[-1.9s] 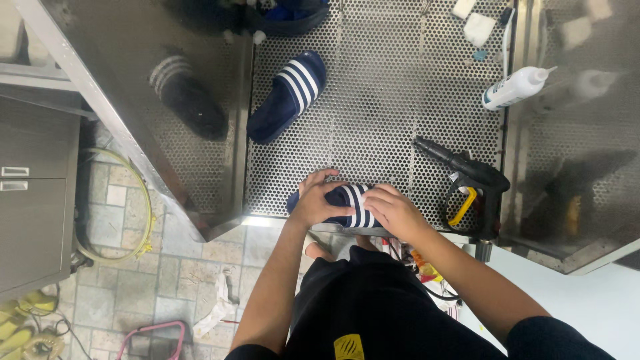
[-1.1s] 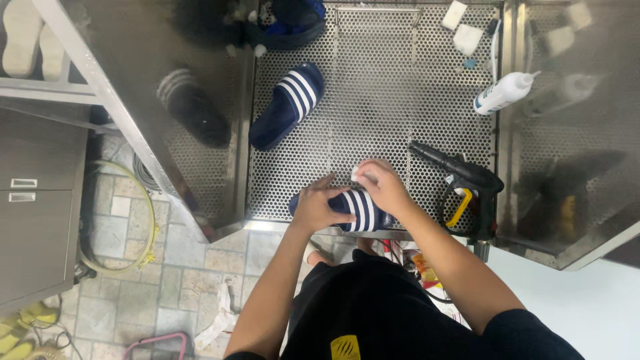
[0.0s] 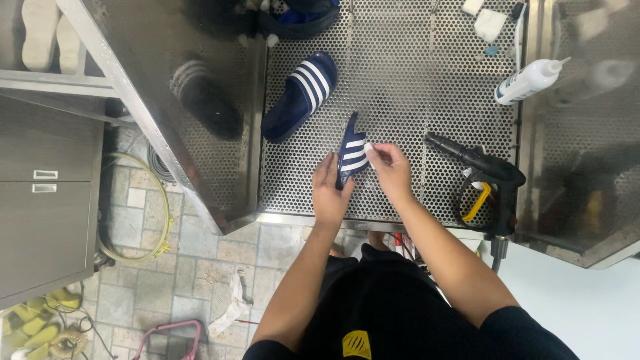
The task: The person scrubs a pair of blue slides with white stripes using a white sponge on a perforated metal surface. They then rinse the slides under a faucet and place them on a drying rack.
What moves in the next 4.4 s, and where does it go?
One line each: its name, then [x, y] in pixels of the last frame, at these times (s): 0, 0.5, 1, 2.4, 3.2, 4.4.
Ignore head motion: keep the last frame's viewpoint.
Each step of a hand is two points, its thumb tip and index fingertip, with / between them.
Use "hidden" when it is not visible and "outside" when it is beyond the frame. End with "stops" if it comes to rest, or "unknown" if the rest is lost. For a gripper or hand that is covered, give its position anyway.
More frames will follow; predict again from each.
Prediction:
navy slide with white stripes: [351, 152] [352, 149] [352, 150] [363, 166] [361, 167] [359, 171]
small white sponge: [369, 149] [364, 151] [360, 156] [368, 161] hidden [391, 216]
left hand: [351, 179]/[334, 155] [354, 177]/[336, 154] [355, 175]/[338, 153] [377, 195]/[344, 165] [374, 194]/[347, 165] [364, 200]/[335, 179]
right hand: [368, 150]/[370, 147] [355, 159]/[360, 153] [358, 164]/[363, 159] [367, 167]/[366, 161] [364, 174]/[363, 165] [388, 195]/[379, 195]

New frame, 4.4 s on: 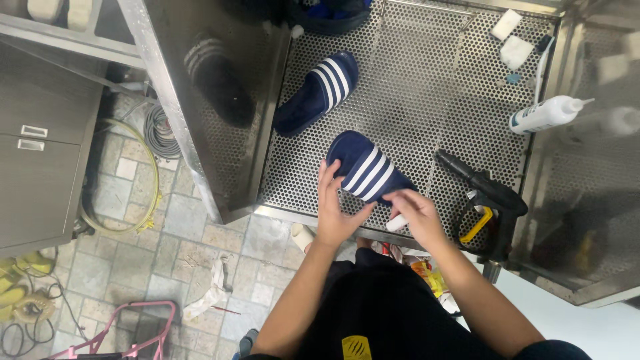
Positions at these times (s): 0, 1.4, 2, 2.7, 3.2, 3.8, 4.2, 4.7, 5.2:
navy slide with white stripes: [371, 172] [355, 176] [367, 180] [329, 180] [325, 190] [286, 275] [209, 264] [173, 228] [162, 108]
navy slide with white stripes: [316, 94] [316, 94] [316, 94] [316, 94] [298, 91] [295, 249] [159, 311] [105, 235] [80, 96]
small white sponge: [397, 222] [382, 187] [351, 188] hidden hidden [364, 168] [364, 168] hidden hidden
left hand: [372, 203]/[347, 177] [339, 193]/[334, 188] [344, 194]/[337, 191] [300, 179]/[288, 167] [314, 188]/[285, 164] [269, 273]/[261, 234] [201, 273]/[191, 251] [156, 244]/[171, 213] [150, 120]/[175, 110]
right hand: [396, 200]/[386, 199] [384, 172]/[388, 172] [358, 200]/[352, 191] [386, 138]/[393, 117] [321, 91]/[347, 51] [362, 211]/[356, 170] [273, 255]/[260, 229] [218, 183]/[205, 147] [195, 82]/[201, 46]

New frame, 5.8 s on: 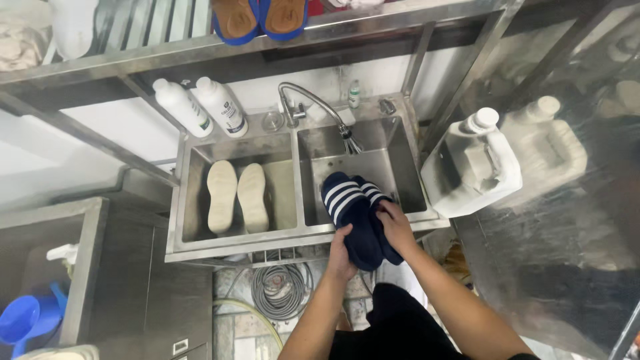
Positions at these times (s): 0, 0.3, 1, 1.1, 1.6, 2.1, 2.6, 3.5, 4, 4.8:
navy slide with white stripes: [350, 218] [359, 192] [356, 179] [352, 173] [368, 180] [378, 173] [357, 175] [379, 181] [394, 171] [387, 139]
navy slide with white stripes: [379, 215] [376, 193] [381, 148] [378, 143] [385, 155] [380, 146] [375, 137] [387, 151] [412, 146] [392, 131]
left hand: [349, 223]/[362, 218] [352, 191]/[356, 184] [317, 129]/[312, 118] [317, 133]/[314, 113] [346, 163]/[344, 152] [362, 156]/[361, 148] [324, 158]/[325, 154] [324, 128]/[324, 120] [317, 93]/[323, 87] [296, 127]/[299, 122]
right hand: [378, 206]/[378, 199] [368, 190]/[372, 194] [366, 165]/[366, 161] [364, 163]/[365, 158] [376, 170]/[380, 164] [387, 174]/[389, 171] [364, 163]/[365, 150] [391, 172]/[396, 175] [406, 167]/[407, 169] [406, 130]/[399, 128]

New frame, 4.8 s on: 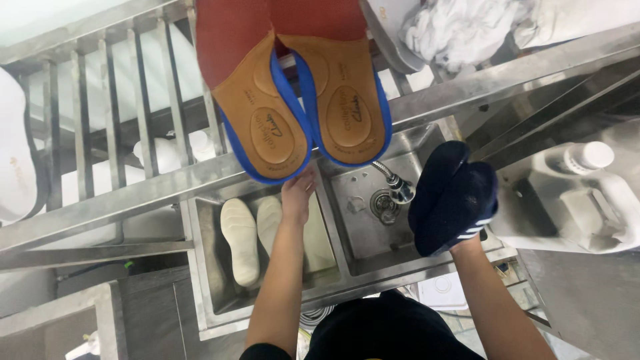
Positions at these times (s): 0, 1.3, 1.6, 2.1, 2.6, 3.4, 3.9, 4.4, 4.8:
navy slide with white stripes: [436, 190] [439, 254] [445, 267] outside outside outside hidden hidden hidden
navy slide with white stripes: [462, 207] [477, 240] [479, 247] outside outside outside hidden hidden hidden
brown slip-on shoe with cream sole: [269, 222] [269, 222] [269, 222] [269, 222] [269, 222] [269, 222] [269, 222] [269, 222] [291, 262]
left hand: [307, 179]/[307, 170] [287, 249]/[280, 242] [310, 256]/[306, 245] [447, 328]/[447, 318] outside outside outside [316, 289]/[305, 282] [329, 268]/[286, 253]
right hand: [460, 177]/[448, 173] [454, 251]/[469, 246] [471, 263]/[474, 253] outside outside outside outside unknown

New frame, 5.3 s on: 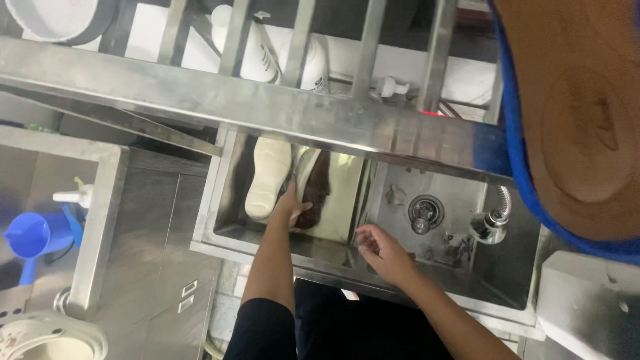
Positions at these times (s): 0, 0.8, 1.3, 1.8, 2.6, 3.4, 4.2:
brown slip-on shoe with cream sole: [313, 187] [331, 177] [343, 180] [356, 179] [364, 177] [376, 168] [386, 168]
brown slip-on shoe with cream sole: [268, 177] [268, 177] [268, 177] [268, 177] [303, 183] [290, 172] [288, 170]
left hand: [311, 206]/[292, 176] [330, 201]/[312, 185] [321, 209]/[327, 192] [313, 192]/[304, 182] [317, 202]/[298, 189] [325, 190]/[279, 178] [299, 207]/[274, 166]
right hand: [361, 248]/[359, 232] [359, 238]/[359, 219] [356, 220]/[367, 202] [356, 203]/[357, 185] [362, 199]/[376, 177] [369, 196]/[380, 176] [374, 197]/[387, 177]

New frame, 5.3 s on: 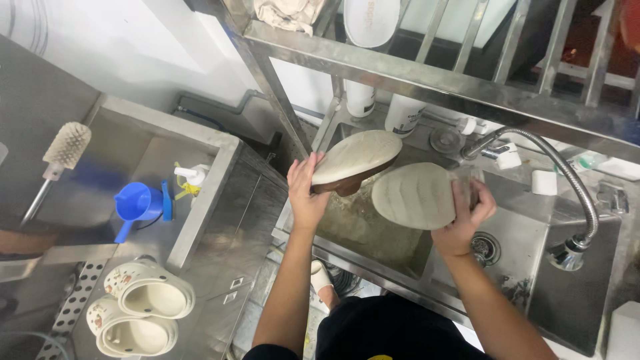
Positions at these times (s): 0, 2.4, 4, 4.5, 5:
brown slip-on shoe with cream sole: [420, 196] outside outside outside outside
brown slip-on shoe with cream sole: [355, 162] [342, 187] hidden outside hidden
left hand: [333, 182]/[313, 153] [317, 210]/[325, 171] unknown
right hand: [437, 199]/[454, 180] outside [411, 267]/[411, 252] [429, 249]/[427, 234] [506, 11]/outside

